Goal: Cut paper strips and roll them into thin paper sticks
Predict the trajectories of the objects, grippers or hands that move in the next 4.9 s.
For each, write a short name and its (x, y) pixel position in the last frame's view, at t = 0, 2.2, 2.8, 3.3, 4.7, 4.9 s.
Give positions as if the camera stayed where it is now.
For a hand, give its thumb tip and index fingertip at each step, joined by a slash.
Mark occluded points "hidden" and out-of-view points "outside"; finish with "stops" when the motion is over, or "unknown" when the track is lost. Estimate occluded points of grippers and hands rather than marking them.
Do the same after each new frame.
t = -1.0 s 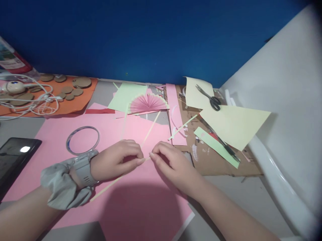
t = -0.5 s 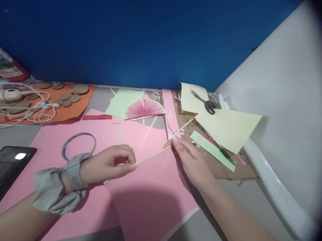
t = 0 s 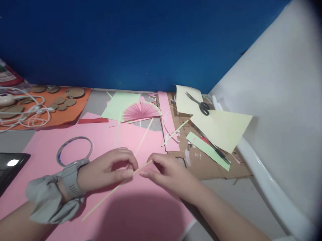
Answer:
black-handled scissors: (200, 104) (196, 108) (158, 158) (141, 179) (142, 181) (140, 181)
long thin yellow strip: (118, 188) (134, 159) (137, 156) hidden (138, 159) (138, 159)
left hand: (136, 170)/(136, 174) (128, 164)/(122, 170) (131, 162)/(127, 169) unknown
right hand: (144, 170)/(155, 173) (202, 108)/(203, 106) (161, 155)/(157, 160) (139, 188)/(144, 180) (140, 188)/(145, 181) (138, 188)/(147, 189)

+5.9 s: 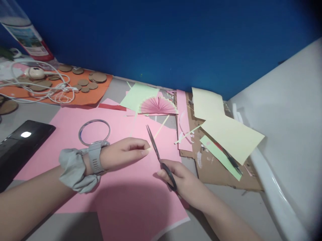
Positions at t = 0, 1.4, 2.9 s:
black-handled scissors: (162, 163) hidden (222, 145)
long thin yellow strip: (149, 149) (138, 164) (138, 164)
left hand: (150, 150)/(144, 158) (132, 121)/(135, 127) (133, 129)/(126, 131)

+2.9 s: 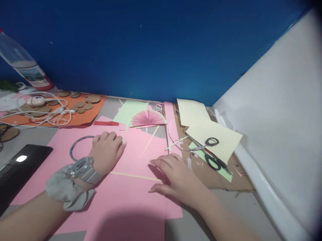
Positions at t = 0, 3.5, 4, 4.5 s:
thin pale green paper stick: (177, 143) hidden hidden (166, 170)
smaller pink paper sheet: (133, 211) (159, 188) (160, 192) (162, 198)
left hand: (125, 144)/(119, 145) (180, 216)/(191, 205) (181, 221)/(189, 210) (182, 228)/(180, 223)

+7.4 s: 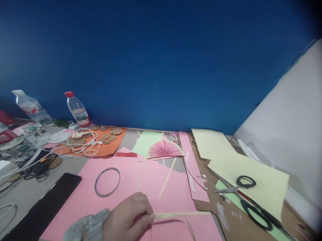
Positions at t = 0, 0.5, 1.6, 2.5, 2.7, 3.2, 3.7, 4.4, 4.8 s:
thin pale green paper stick: hidden hidden hidden hidden hidden hidden outside (163, 237) outside
left hand: (154, 217)/(154, 226) (155, 218)/(154, 229) (155, 208)/(153, 206) (153, 206)/(153, 216) (154, 206)/(153, 215) (154, 209)/(153, 212) (156, 221)/(152, 210) (153, 224)/(153, 213) (153, 225)/(153, 214)

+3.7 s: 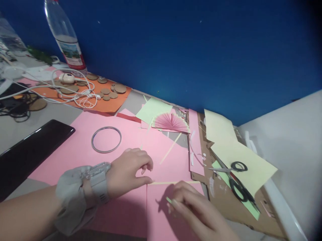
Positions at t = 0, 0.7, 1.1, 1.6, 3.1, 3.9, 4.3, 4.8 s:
thin pale green paper stick: (170, 201) (160, 193) (152, 198) (159, 186) (159, 187) (158, 187) (159, 187) (156, 190)
smaller pink paper sheet: (174, 216) (174, 216) (174, 216) (174, 216) (174, 216) (174, 216) (174, 216) (186, 237)
left hand: (154, 180)/(150, 171) (151, 182)/(151, 173) (151, 183)/(151, 174) (152, 183)/(152, 173) (146, 182)/(154, 172) (144, 181)/(155, 172) (144, 182)/(154, 173) (161, 200)/(150, 177)
right hand: (174, 202)/(171, 214) (157, 187)/(156, 197) (160, 193)/(162, 207) (155, 185)/(156, 191) (153, 186)/(155, 192) (153, 185)/(155, 191) (153, 185)/(156, 190) (160, 184)/(159, 192)

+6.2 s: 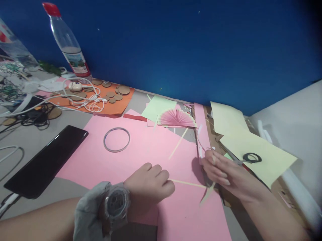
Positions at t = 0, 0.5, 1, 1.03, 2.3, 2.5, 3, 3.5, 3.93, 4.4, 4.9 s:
thin pale green paper stick: (210, 189) (168, 184) (171, 185) (171, 185) (169, 180) (172, 180) (175, 180) stops
smaller pink paper sheet: (190, 214) (190, 221) (194, 223) stops
left hand: (166, 187)/(163, 186) (167, 186)/(163, 180) (175, 192)/(166, 187) (175, 191)/(168, 187) (170, 191)/(162, 177) (169, 190)/(161, 177) (169, 190)/(162, 176) (170, 189)/(161, 175) (169, 189)/(161, 175) (158, 177)/(163, 176) (160, 174)/(163, 168)
right hand: (210, 156)/(216, 167) (174, 179)/(174, 188) (171, 180)/(176, 188) (171, 180)/(176, 188) (172, 178)/(174, 187) (172, 178)/(174, 187) (171, 177)/(170, 184) stops

